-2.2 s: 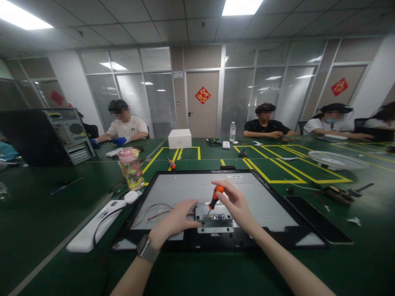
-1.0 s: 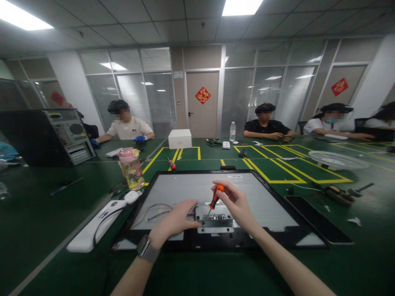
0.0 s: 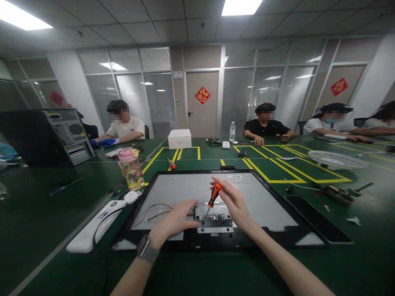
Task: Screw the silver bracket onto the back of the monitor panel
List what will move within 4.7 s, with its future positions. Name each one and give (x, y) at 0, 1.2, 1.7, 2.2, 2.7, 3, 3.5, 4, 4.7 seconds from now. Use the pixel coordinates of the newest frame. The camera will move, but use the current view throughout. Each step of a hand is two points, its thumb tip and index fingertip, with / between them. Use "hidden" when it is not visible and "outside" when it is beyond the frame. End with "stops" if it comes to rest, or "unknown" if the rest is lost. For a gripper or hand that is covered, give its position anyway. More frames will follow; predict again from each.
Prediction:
right hand: (219, 191)/(211, 179) (217, 192)/(209, 183) (219, 188)/(211, 186) (221, 188)/(214, 189) (219, 192)/(215, 192) (220, 188)/(212, 186) (213, 197)/(208, 183) (214, 195)/(209, 182) (214, 194)/(211, 187)

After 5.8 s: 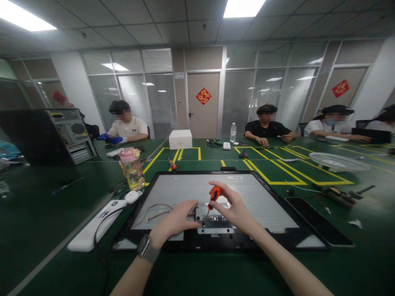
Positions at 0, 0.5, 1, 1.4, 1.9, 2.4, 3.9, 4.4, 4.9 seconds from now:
orange and black screwdriver: (212, 200) (212, 199) (212, 198) (219, 193) (222, 192) (225, 198) (231, 200) stops
right hand: (213, 200)/(209, 184) (213, 201)/(210, 184) (213, 199)/(209, 178) (219, 192)/(217, 176) (219, 190)/(217, 178) (223, 187)/(220, 185) (232, 179)/(230, 192) (232, 179)/(229, 191) (234, 177)/(229, 190)

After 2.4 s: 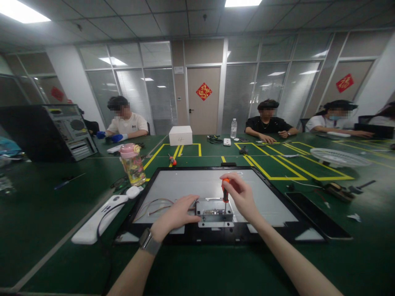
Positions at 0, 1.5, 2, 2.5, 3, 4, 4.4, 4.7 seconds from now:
right hand: (224, 182)/(220, 180) (233, 174)/(230, 187) (233, 174)/(230, 186) (235, 172)/(230, 185) (233, 173)/(227, 187) (235, 173)/(228, 182) (237, 174)/(229, 184) (236, 173)/(228, 189)

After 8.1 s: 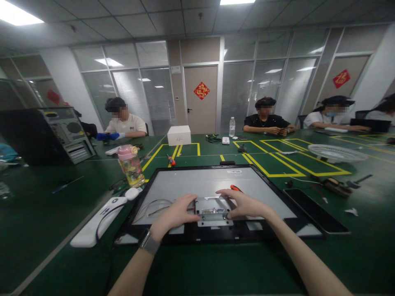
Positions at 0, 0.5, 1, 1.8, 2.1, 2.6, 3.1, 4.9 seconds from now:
orange and black screwdriver: (236, 189) (236, 189) (236, 189) (236, 189) (236, 189) (242, 190) (210, 188) (182, 188)
left hand: (200, 218)/(199, 197) (198, 214)/(200, 195) (199, 212)/(200, 194) (197, 219)/(199, 198) (198, 220)/(199, 200) (198, 222)/(201, 198) (201, 187)/(203, 179) (174, 178)/(174, 179)
right hand: (230, 220)/(216, 194) (232, 211)/(221, 193) (230, 208)/(220, 193) (232, 215)/(223, 198) (231, 218)/(222, 200) (248, 199)/(254, 199) (217, 199)/(223, 204) unknown

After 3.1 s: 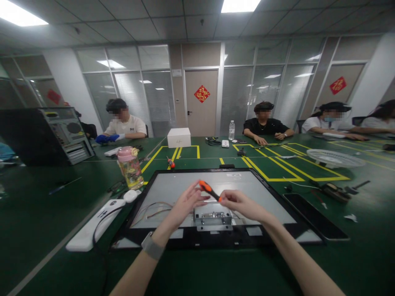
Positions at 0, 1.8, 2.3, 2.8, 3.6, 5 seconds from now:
orange and black screwdriver: (212, 192) (183, 191) (183, 191) (181, 192) (191, 194) (203, 198)
left hand: (202, 191)/(203, 182) (174, 181)/(174, 182) (173, 181)/(173, 183) (172, 181)/(170, 181) (193, 187)/(187, 178) (202, 187)/(205, 186)

